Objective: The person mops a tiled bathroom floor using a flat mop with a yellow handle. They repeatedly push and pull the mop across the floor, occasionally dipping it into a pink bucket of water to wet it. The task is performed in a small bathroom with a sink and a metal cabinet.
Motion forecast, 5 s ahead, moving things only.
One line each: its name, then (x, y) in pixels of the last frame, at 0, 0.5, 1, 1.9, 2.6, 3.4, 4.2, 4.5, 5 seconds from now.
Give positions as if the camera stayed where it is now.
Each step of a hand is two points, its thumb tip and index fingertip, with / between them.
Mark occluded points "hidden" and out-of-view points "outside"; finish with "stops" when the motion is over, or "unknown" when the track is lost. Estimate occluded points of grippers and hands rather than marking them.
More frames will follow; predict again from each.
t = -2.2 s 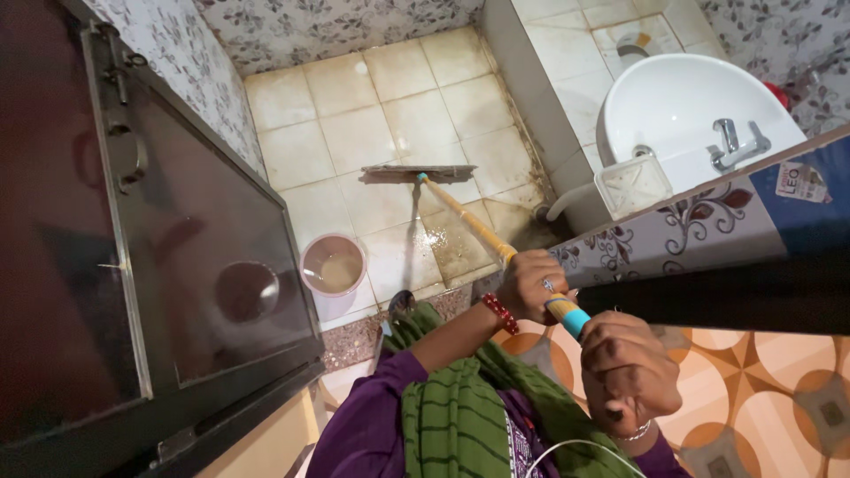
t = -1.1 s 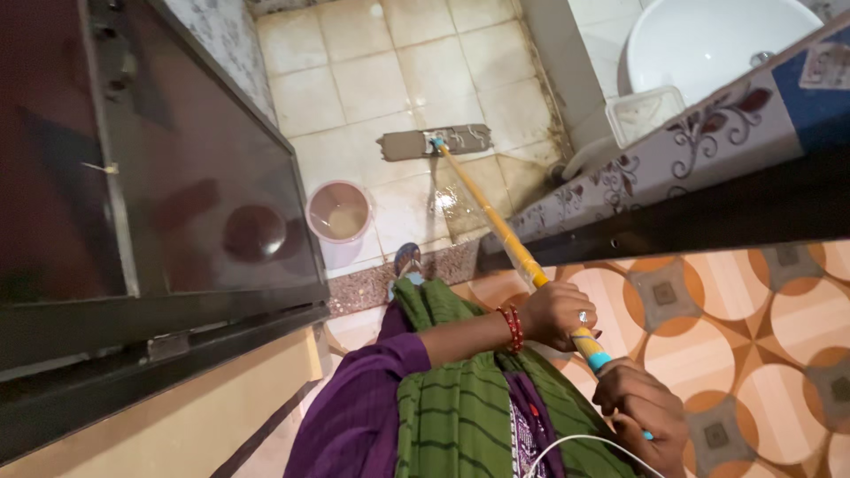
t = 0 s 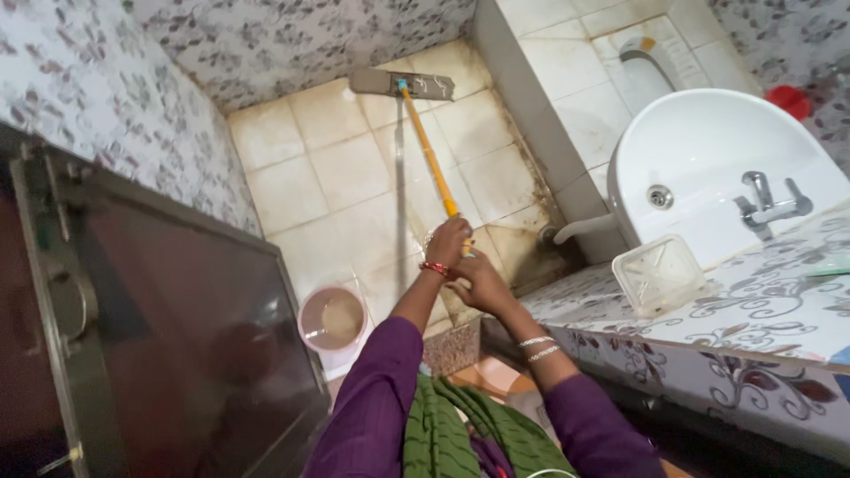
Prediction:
flat mop with yellow handle: (430, 157) (438, 178) (470, 366) (393, 391) (426, 326) (398, 153) (430, 293) (435, 395) (365, 273)
left hand: (467, 242)/(467, 236) (491, 276)/(479, 274) outside/(572, 465) (509, 458)/(481, 459) outside/(540, 477) (456, 252)/(452, 247) (532, 372)/(525, 371) outside/(567, 470) (466, 335)/(457, 332)
right hand: (447, 284)/(450, 276) (460, 328)/(468, 321) outside outside outside (452, 299)/(449, 263) (539, 441)/(541, 404) outside (457, 399)/(456, 367)

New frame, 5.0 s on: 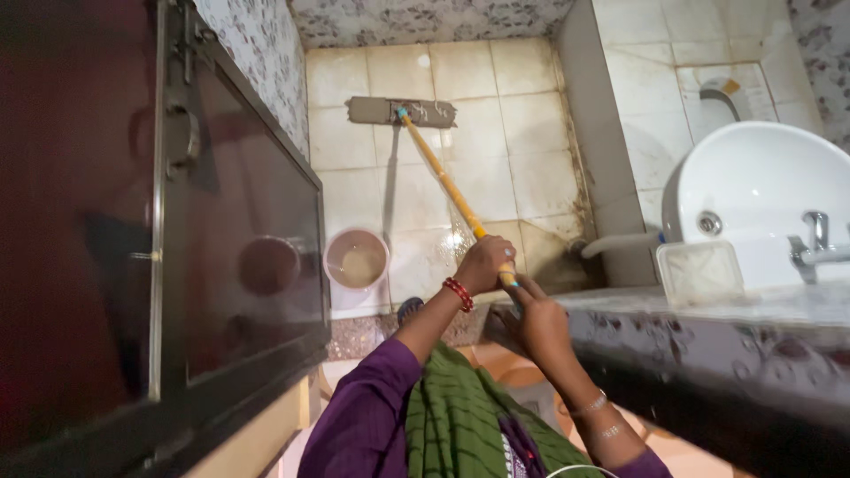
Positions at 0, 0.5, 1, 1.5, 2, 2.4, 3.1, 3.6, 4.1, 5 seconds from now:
flat mop with yellow handle: (445, 179) (414, 79) (445, 179) (471, 339) (427, 233) (402, 129) (424, 206) (459, 355) (427, 277) (372, 147)
left hand: (515, 267)/(507, 262) (451, 161)/(452, 164) (489, 273)/(492, 268) (570, 435)/(545, 424) (497, 326)/(486, 327) (445, 226)/(442, 221) (465, 304)/(468, 300) (557, 461)/(543, 446) (516, 370)/(506, 363) (412, 218)/(417, 215)
right hand: (498, 311)/(506, 283) (443, 204)/(443, 189) (488, 326)/(490, 319) outside (472, 407)/(475, 377) (435, 280)/(432, 271) (463, 354)/(467, 351) outside (504, 447)/(503, 435) (399, 273)/(398, 261)

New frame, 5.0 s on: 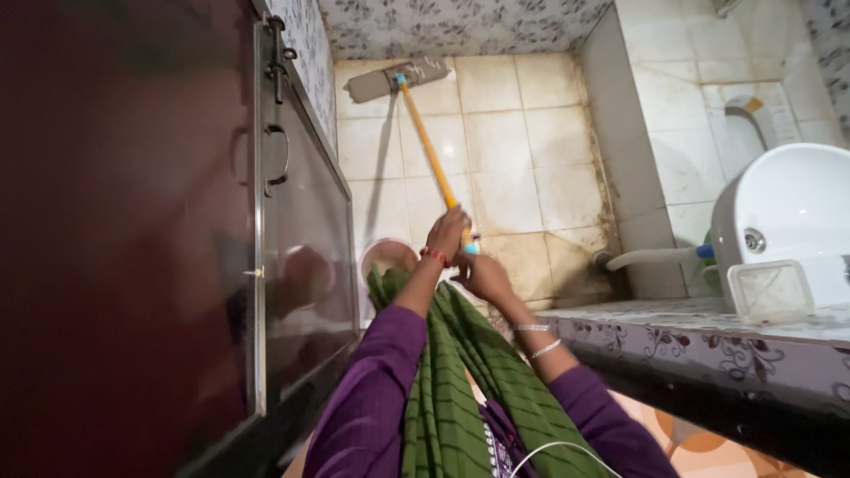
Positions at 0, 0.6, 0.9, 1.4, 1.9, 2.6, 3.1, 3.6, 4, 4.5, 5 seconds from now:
flat mop with yellow handle: (430, 153) (487, 330) (507, 415) (456, 277) (419, 149) (455, 301) (484, 466) (419, 298) (392, 185) (419, 233) (442, 399)
left hand: (465, 223)/(469, 221) (572, 428)/(549, 412) outside (519, 376)/(509, 372) (445, 230)/(450, 228) (511, 397)/(496, 383) outside (475, 395)/(469, 385) (417, 262)/(423, 260) (447, 333)/(451, 329) outside
right hand: (456, 277)/(455, 266) outside outside (508, 463)/(508, 445) (435, 281)/(433, 270) (494, 474)/(495, 453) outside outside (404, 327)/(410, 321) (435, 398)/(441, 396) outside

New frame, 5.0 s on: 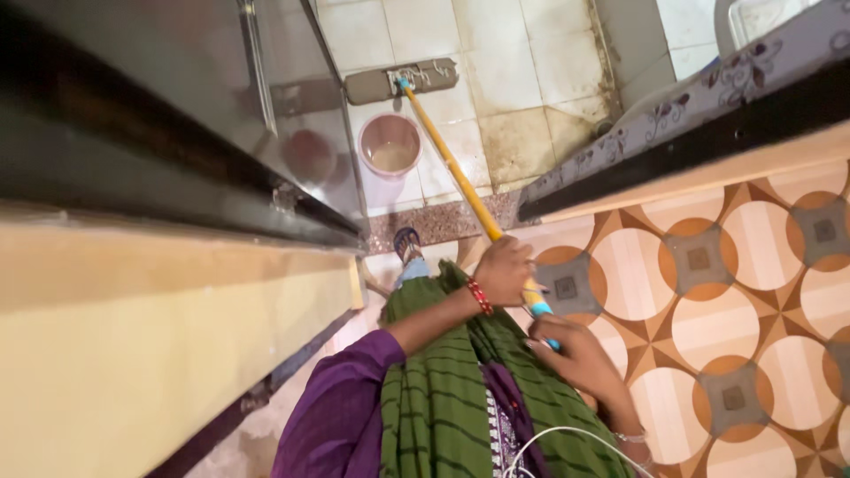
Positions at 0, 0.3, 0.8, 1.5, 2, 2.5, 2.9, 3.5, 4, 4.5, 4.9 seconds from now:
flat mop with yellow handle: (452, 163) (463, 188) (440, 83) (432, 28) (443, 90) (488, 254) (481, 188) outside outside (495, 195) (507, 251)
left hand: (535, 293)/(524, 272) (560, 320)/(551, 301) (522, 210)/(512, 198) (444, 91)/(453, 80) (493, 206)/(491, 197) (583, 367)/(562, 346) (564, 312)/(549, 301) (451, 94)/(455, 92) (475, 128)/(474, 130) (602, 313)/(575, 297) (596, 359)/(587, 342)
right hand: (530, 346)/(537, 343) (565, 380)/(571, 372) (513, 246)/(520, 243) (443, 116)/(452, 110) (485, 256)/(493, 254) (580, 431)/(588, 418) (541, 399)/(548, 390) (428, 119)/(440, 120) (451, 169)/(463, 171) (616, 395)/(612, 383) outside/(647, 470)

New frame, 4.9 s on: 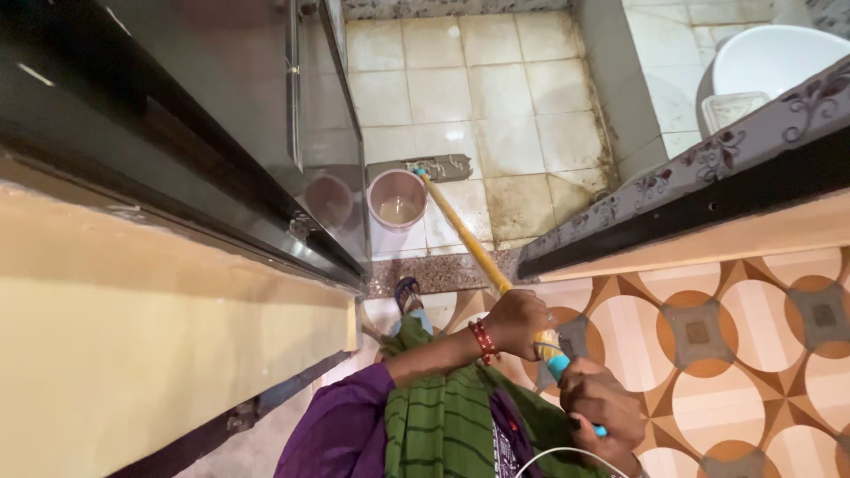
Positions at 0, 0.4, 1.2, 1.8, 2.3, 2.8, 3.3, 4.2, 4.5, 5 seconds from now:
flat mop with yellow handle: (464, 232) (439, 140) (387, 12) (434, 142) (481, 250) (439, 130) (394, 22) (408, 175) (416, 237) (405, 148)
left hand: (552, 346)/(543, 330) (524, 252)/(518, 236) (402, 94)/(400, 82) (486, 236)/(477, 227) (573, 368)/(565, 350) (510, 242)/(503, 232) (427, 106)/(425, 97) (478, 264)/(463, 257) (489, 346)/(492, 327) (475, 271)/(474, 256)
right hand: (576, 408)/(575, 406) (538, 262)/(539, 257) (359, 111)/(368, 97) (458, 272)/(479, 275) (586, 445)/(589, 438) (502, 275)/(509, 278) (407, 119)/(418, 123) (447, 306)/(450, 302) (461, 431)/(472, 412) (461, 296)/(462, 291)

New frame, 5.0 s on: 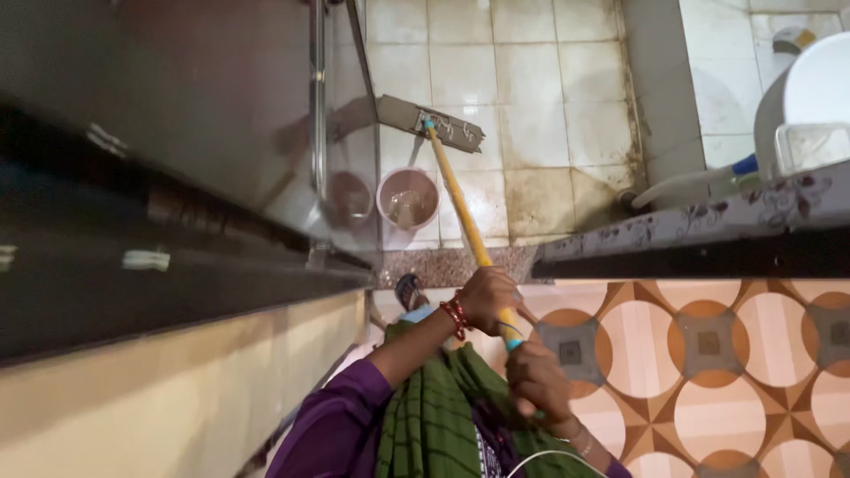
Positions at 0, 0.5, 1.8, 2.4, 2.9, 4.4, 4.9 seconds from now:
flat mop with yellow handle: (456, 193) (432, 28) (545, 283) (510, 160) (440, 4) (512, 169) (437, 13)
left hand: (514, 329)/(514, 311) (444, 124)/(445, 114) (618, 405)/(601, 386) (576, 284)/(557, 278) (453, 101)/(456, 104) (563, 284)/(549, 276) (461, 108)/(462, 107)
right hand: (518, 409)/(514, 389) (416, 138)/(418, 133) outside (594, 373)/(578, 348) (427, 120)/(427, 112) (580, 343)/(574, 343) (436, 123)/(430, 112)

